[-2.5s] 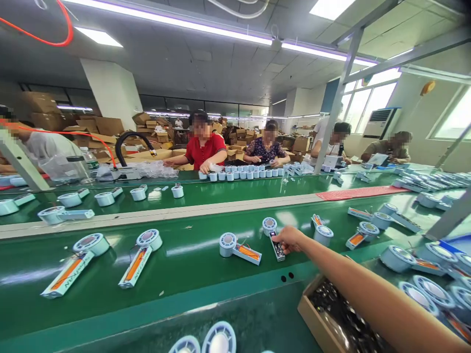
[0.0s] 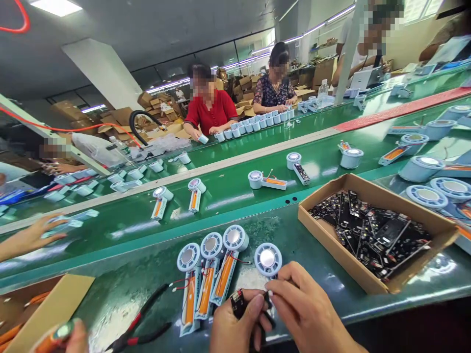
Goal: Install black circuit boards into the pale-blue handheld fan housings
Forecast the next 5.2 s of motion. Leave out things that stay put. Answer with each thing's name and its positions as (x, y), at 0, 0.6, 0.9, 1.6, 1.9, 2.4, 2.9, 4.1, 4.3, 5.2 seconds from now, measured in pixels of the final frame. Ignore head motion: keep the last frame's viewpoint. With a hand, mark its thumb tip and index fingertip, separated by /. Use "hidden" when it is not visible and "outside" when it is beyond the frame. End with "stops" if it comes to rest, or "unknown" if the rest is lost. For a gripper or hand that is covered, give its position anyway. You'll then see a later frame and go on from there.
black circuit board: (247, 309) (248, 310) (256, 306) (262, 304) (263, 303) (259, 299) (261, 302) (263, 306) (265, 305) (260, 300)
left hand: (265, 294)/(267, 308) (255, 293)/(259, 287) (264, 297)/(271, 304) (259, 305)/(270, 300) (264, 305)/(274, 306) (266, 296)/(267, 287) (264, 304)/(264, 281) (261, 312)/(263, 285) (263, 312)/(262, 284) (262, 305)/(262, 277)
right hand: (279, 289)/(267, 294) (276, 292)/(266, 301) (272, 295)/(268, 307) (268, 301)/(275, 323) (271, 296)/(274, 314) (293, 307)/(273, 284) (276, 297)/(272, 301) (271, 298)/(273, 317) (271, 295)/(273, 314) (278, 289)/(273, 295)

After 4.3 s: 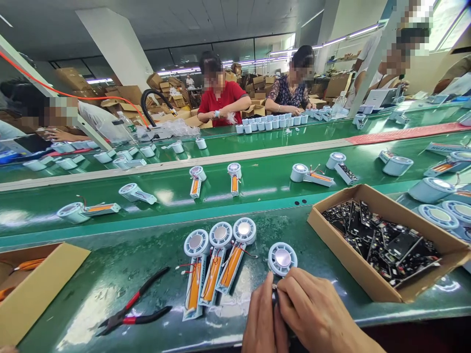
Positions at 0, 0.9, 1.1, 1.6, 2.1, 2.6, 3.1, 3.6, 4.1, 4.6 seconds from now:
pale-blue handheld fan housing: (283, 265) (283, 265) (283, 265) (283, 265) (283, 265) (283, 265) (283, 265) (304, 292) (303, 292) (300, 294)
black circuit board: (274, 299) (269, 293) (271, 291) (269, 291) (270, 294) (273, 292) (278, 305) (330, 278) (313, 288) (315, 289)
left hand: (269, 306)/(270, 279) (274, 297)/(270, 272) (274, 297)/(270, 272) (273, 297)/(271, 277) (266, 299)/(269, 275) (267, 303)/(278, 276) (267, 299)/(266, 260) (285, 268)/(293, 248) (291, 275)/(293, 247) (288, 272)/(291, 249)
right hand: (284, 289)/(284, 308) (290, 284)/(285, 289) (288, 284)/(272, 282) (290, 289)/(275, 294) (291, 286)/(278, 290) (286, 285)/(277, 296) (291, 306)/(278, 312) (323, 278)/(333, 276) (327, 291)/(307, 278) (321, 286)/(300, 278)

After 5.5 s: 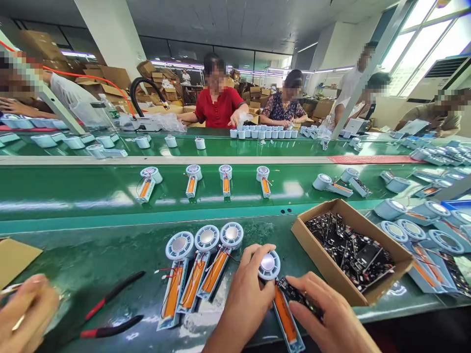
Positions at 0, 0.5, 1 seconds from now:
pale-blue handheld fan housing: (278, 296) (272, 285) (280, 291)
black circuit board: (296, 295) (286, 302) (292, 313)
left hand: (265, 282)/(277, 250) (270, 288)/(268, 252) (274, 286)/(271, 250)
right hand: (296, 302)/(285, 285) (283, 305)/(279, 282) (306, 335)/(294, 308)

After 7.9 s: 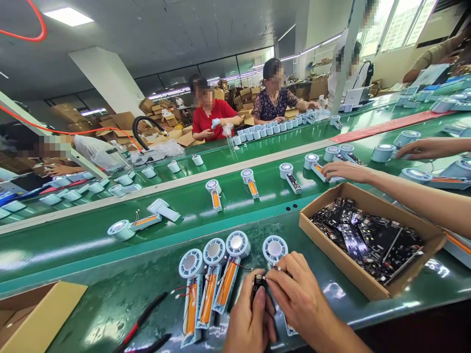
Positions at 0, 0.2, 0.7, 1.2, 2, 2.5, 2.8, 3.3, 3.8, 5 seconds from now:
left hand: (266, 285)/(266, 276) (264, 286)/(268, 279) (265, 291)/(268, 277) (264, 283)/(265, 272) (262, 282)/(265, 286) unknown
right hand: (275, 278)/(267, 283) (274, 278)/(267, 285) (272, 278)/(266, 288) (284, 280)/(278, 270) (272, 282)/(267, 292) (273, 281)/(270, 288) (274, 282)/(276, 293) (286, 289)/(281, 261) (275, 274)/(269, 282) (269, 275)/(270, 294)

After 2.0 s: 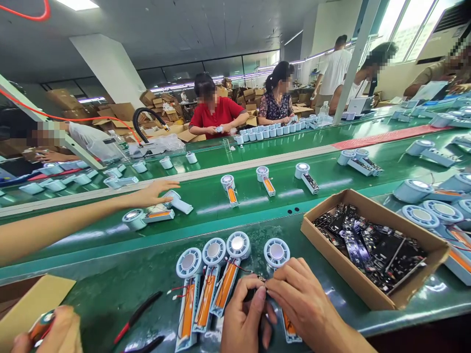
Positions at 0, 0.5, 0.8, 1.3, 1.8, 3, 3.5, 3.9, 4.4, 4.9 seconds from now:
black circuit board: (255, 291) (260, 295) (263, 299) (261, 300) (261, 295) (263, 290) (280, 282) (296, 275) (308, 288) (299, 281)
right hand: (275, 287)/(269, 297) (274, 286)/(271, 293) (275, 287)/(277, 298) (288, 295)/(284, 265) (278, 278)/(272, 287) (272, 280)/(271, 299) (447, 233)/(420, 235) (296, 278)/(284, 257) (309, 291)/(323, 295) (302, 271)/(303, 288)

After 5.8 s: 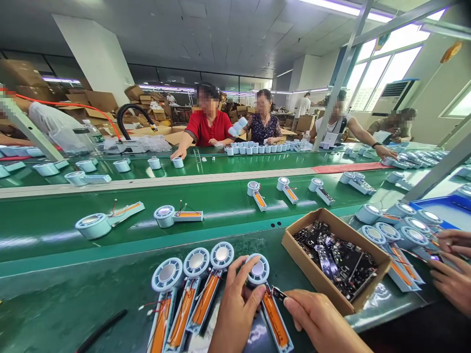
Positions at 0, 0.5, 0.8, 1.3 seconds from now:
pale-blue handheld fan housing: (266, 299) (268, 295) (262, 288) (260, 284)
black circuit board: (281, 295) (277, 293) (273, 294) (271, 302)
right hand: (286, 295)/(300, 327) (285, 301)/(276, 294) (279, 308)/(271, 283) (274, 313)/(274, 285)

